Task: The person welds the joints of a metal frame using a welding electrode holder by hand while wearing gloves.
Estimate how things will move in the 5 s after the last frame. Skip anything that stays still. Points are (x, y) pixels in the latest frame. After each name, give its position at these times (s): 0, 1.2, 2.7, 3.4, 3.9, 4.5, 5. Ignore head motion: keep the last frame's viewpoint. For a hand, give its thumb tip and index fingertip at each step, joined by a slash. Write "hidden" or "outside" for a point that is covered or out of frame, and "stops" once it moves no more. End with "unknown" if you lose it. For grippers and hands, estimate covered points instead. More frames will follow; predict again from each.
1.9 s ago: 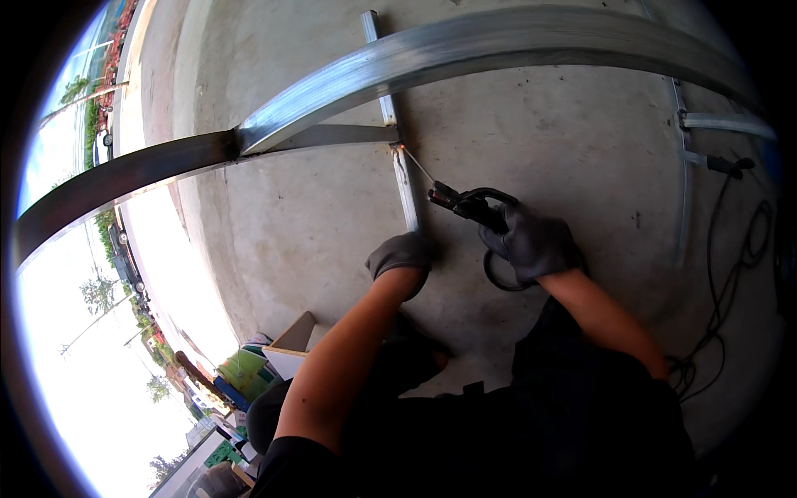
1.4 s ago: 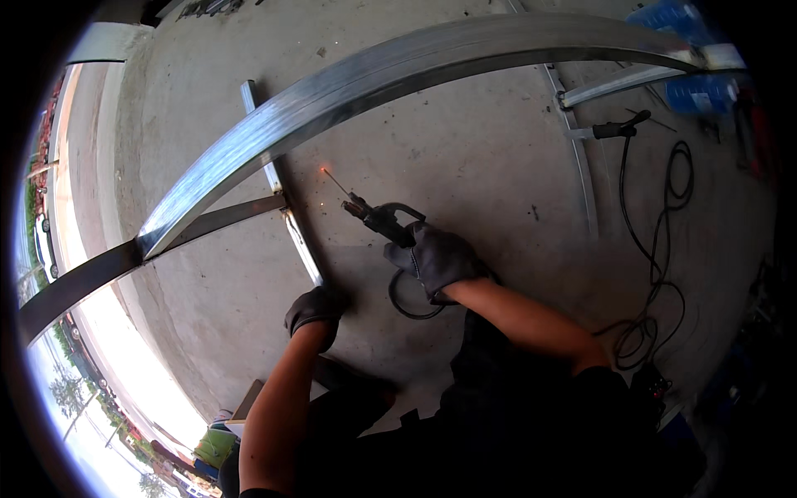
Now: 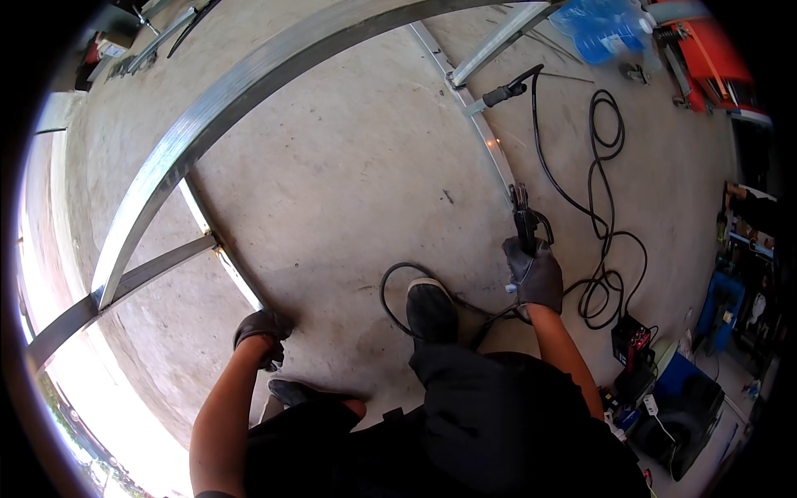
black welding electrode holder with rod: (526, 225) (523, 219) (454, 158) (477, 153) (474, 150) (480, 155) (481, 150)
left hand: (283, 352)/(282, 334) (289, 333)/(284, 338) (288, 335)/(280, 336) (287, 342)/(285, 332) (286, 337)/(282, 332) (287, 324)/(280, 333) (288, 324)/(286, 331)
right hand: (509, 239)/(514, 250) (503, 238)/(507, 252) (458, 180)/(476, 179) (476, 172)/(496, 175) (474, 171)/(496, 173) (481, 175)/(501, 179) (481, 171)/(500, 173)

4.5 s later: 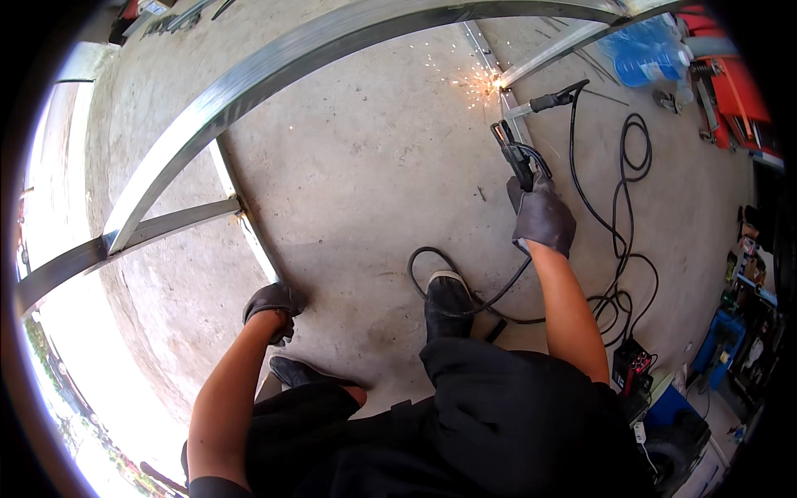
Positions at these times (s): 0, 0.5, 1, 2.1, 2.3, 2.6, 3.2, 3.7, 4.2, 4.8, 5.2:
black welding electrode holder with rod: (517, 159) (518, 155) (516, 157) (518, 153) (516, 154) (518, 168) (477, 229) (439, 251) (486, 236) (473, 277) (486, 272)
left hand: (298, 302)/(290, 311) (299, 302)/(295, 309) (294, 312)/(291, 309) (294, 301)/(290, 309) (294, 301)/(289, 308) (299, 307)/(294, 310) (420, 214)/(421, 204) (386, 157)/(460, 175) (516, 222)/(512, 203) (495, 267)/(484, 244) (504, 269)/(494, 246)
right hand: (516, 179)/(533, 186) (516, 175)/(532, 180) (515, 177)/(534, 181) (514, 173)/(533, 179) (513, 174)/(533, 180) (512, 185)/(532, 187) (455, 260)/(466, 249) (427, 281)/(441, 259) (452, 302)/(454, 279) (648, 359)/(651, 351) (647, 356)/(643, 354)

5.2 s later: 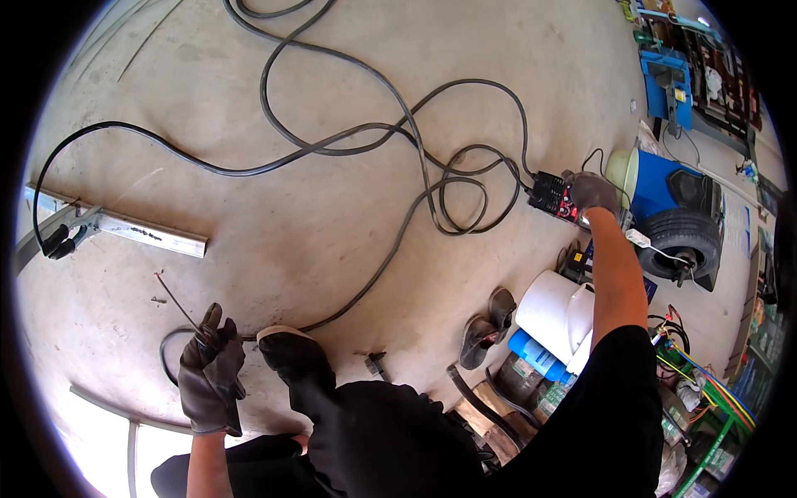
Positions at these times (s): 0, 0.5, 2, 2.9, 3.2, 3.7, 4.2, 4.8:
black welding electrode holder with rod: (222, 364) (216, 354) (142, 261) (148, 203) (148, 214) (141, 202) (150, 209) (147, 192)
left hand: (231, 343)/(219, 312) (226, 331)/(215, 296) (187, 401)/(173, 372) (209, 397)/(212, 418) (216, 393)/(227, 412) (216, 380)/(229, 379) (211, 386)/(232, 392) (218, 376)/(230, 376)
right hand: (578, 181)/(572, 177) (574, 183)/(568, 177) (159, 292)/(175, 249) (161, 232)/(182, 188) (163, 245)/(182, 202) (152, 231)/(171, 184) (165, 240)/(177, 197) (158, 223)/(181, 181)

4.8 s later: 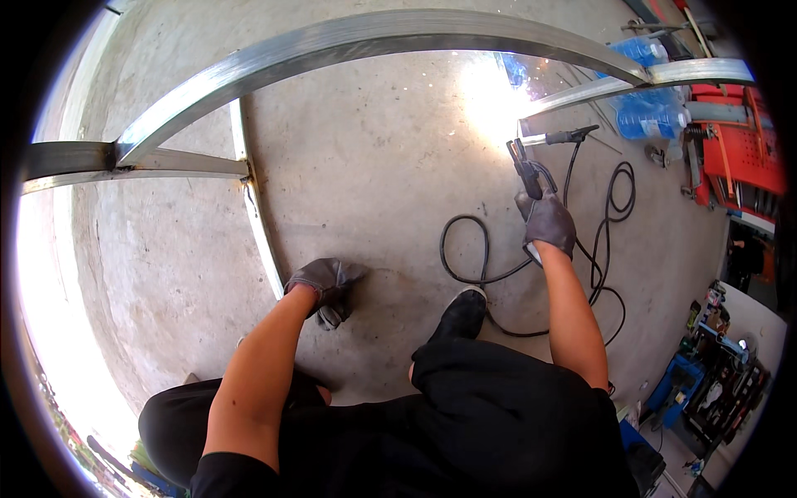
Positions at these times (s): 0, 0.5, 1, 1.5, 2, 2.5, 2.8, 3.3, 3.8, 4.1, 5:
black welding electrode holder with rod: (528, 173) (528, 181) (528, 170) (524, 176) (520, 157) (522, 167) (508, 193) (434, 212) (329, 203) (288, 226) (298, 212)
left hand: (358, 273)/(344, 284) (359, 271)/(346, 291) (357, 275)/(345, 288) (360, 266)/(346, 298) (361, 264)/(345, 301) (366, 265)/(348, 299) (363, 264)/(339, 288) (343, 329)/(313, 333) (284, 281)/(272, 295) (287, 282)/(280, 284) (284, 278)/(282, 284)
right hand: (522, 191)/(537, 195) (522, 199)/(534, 202) (522, 190)/(536, 186) (520, 196)/(533, 199) (518, 185)/(534, 186) (518, 191)/(536, 197) (497, 216)/(512, 218) (424, 242)/(435, 240) (311, 250)/(322, 256) (303, 257)/(328, 242) (307, 248)/(333, 230)

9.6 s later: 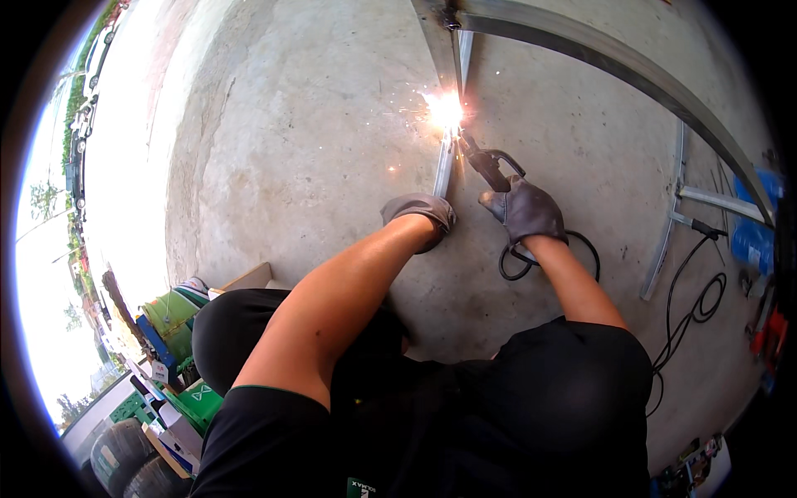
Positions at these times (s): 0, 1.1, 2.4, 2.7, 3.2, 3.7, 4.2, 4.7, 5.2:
black welding electrode holder with rod: (486, 163) (497, 160) (473, 160) (475, 157) (480, 157) (489, 163) (482, 167) (491, 158) (511, 175)
left hand: (438, 217)/(431, 219) (432, 219)/(420, 220) (433, 224)/(417, 219) (430, 219)/(417, 222) (403, 234)/(411, 227) (421, 229)/(414, 227) (442, 218)/(428, 222) (439, 219)/(426, 222) (435, 223)/(425, 219)
right hand: (485, 196)/(510, 190) (477, 194)/(484, 209) (470, 198)/(483, 207) (469, 197)/(484, 202) (469, 193)/(486, 196) (479, 198)/(491, 207) (472, 202)/(489, 212) (476, 191)/(487, 206) (493, 210)/(506, 220)

